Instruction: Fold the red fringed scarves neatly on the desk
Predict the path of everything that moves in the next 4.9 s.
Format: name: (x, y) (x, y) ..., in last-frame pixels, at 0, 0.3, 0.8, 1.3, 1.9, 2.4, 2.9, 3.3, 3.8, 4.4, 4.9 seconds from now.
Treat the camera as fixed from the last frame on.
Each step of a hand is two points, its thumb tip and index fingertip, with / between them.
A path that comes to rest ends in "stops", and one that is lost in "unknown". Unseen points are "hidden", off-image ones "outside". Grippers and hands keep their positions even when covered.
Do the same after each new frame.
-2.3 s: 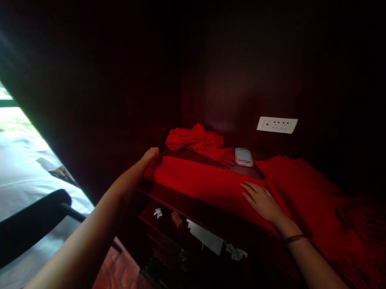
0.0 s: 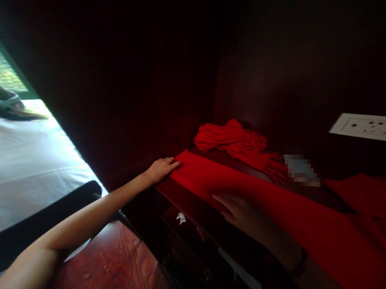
long red fringed scarf: (286, 214) (286, 214) (277, 208) (255, 202) (246, 200) (250, 195) (249, 196) (253, 200) (251, 199) (253, 201) (250, 197)
left hand: (169, 167)/(179, 162) (166, 168)/(169, 166) (202, 171)/(201, 163) (214, 171)/(213, 163) (232, 186)/(232, 174) (240, 218)/(272, 220) (276, 240)/(310, 235) (261, 225)/(277, 231) (251, 227)/(269, 236) (245, 210)/(260, 215) (245, 227)/(260, 219)
right hand: (224, 210)/(212, 196) (224, 209)/(212, 200) (219, 215)/(213, 196) (273, 241)/(267, 214) outside/(382, 287) unknown

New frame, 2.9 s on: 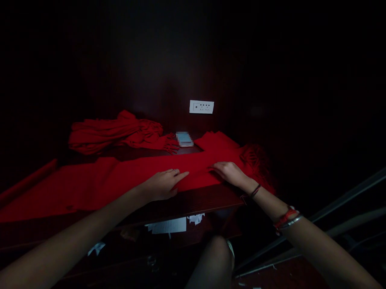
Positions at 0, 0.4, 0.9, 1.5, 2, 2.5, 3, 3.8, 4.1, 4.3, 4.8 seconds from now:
left hand: (175, 188)/(188, 172) (164, 186)/(175, 182) (159, 192)/(172, 189) (151, 183)/(164, 180) (156, 196)/(165, 183) (171, 176)/(175, 169) (204, 172)/(206, 163) (209, 147)/(206, 146) (213, 150)/(209, 146) (213, 151)/(209, 144) (185, 179)/(200, 170)
right hand: (215, 170)/(210, 169) (219, 179)/(215, 179) (221, 182)/(215, 178) (223, 175)/(217, 172) (227, 182)/(217, 177) (226, 184)/(220, 171) (249, 164)/(249, 163) (231, 149)/(238, 146) (217, 150)/(220, 146) (220, 150)/(222, 146) (222, 178)/(216, 161)

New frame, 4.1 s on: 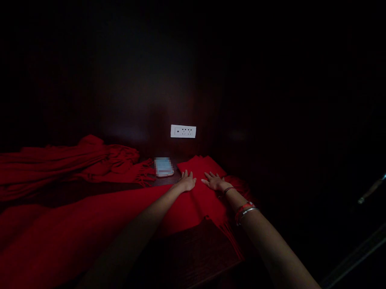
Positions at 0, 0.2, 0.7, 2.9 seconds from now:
long red fringed scarf: (118, 217) (118, 214) (113, 216) (116, 230)
left hand: (197, 178)/(192, 173) (196, 180)/(192, 171) (156, 228)/(178, 212) (107, 196)/(104, 197)
right hand: (200, 179)/(204, 172) (204, 179)/(206, 173) (206, 220)/(198, 196) (206, 191)/(204, 188)

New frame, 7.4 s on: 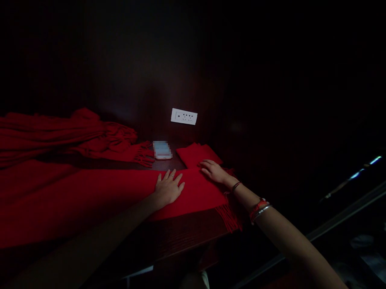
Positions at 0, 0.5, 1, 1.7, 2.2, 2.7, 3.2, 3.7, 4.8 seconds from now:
left hand: (183, 183)/(181, 174) (181, 182)/(179, 173) (142, 213)/(152, 194) (143, 219)/(152, 201) (145, 203)/(154, 204) (144, 209)/(152, 206) (141, 210)/(150, 211) (144, 215)/(150, 210) (151, 200)/(159, 185)
right hand: (204, 169)/(201, 164) (193, 188)/(192, 175) (177, 206)/(174, 188) (179, 203)/(172, 199) (183, 201)/(178, 199) (179, 209)/(174, 208) (183, 209)/(177, 208) (180, 214)/(176, 213) (180, 215)/(175, 213)

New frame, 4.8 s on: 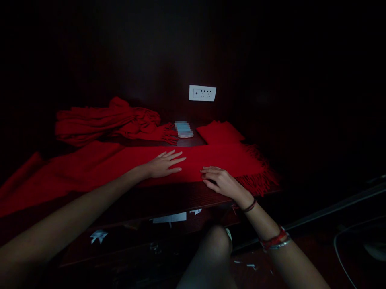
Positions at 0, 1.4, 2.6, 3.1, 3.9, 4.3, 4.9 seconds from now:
long red fringed scarf: (156, 164) (155, 163) (157, 162) (156, 163) (165, 163) stops
left hand: (180, 170)/(185, 159) (166, 182)/(181, 172) (142, 177)/(155, 172) (128, 178)/(129, 178) (130, 183)/(133, 180) (128, 181)/(133, 179) (130, 185)/(134, 179)
right hand: (205, 181)/(200, 180) (205, 183)/(201, 179) (188, 177)/(190, 179) (156, 183)/(148, 176) (146, 178)/(144, 182) (147, 181)/(145, 182) (152, 178)/(145, 180)

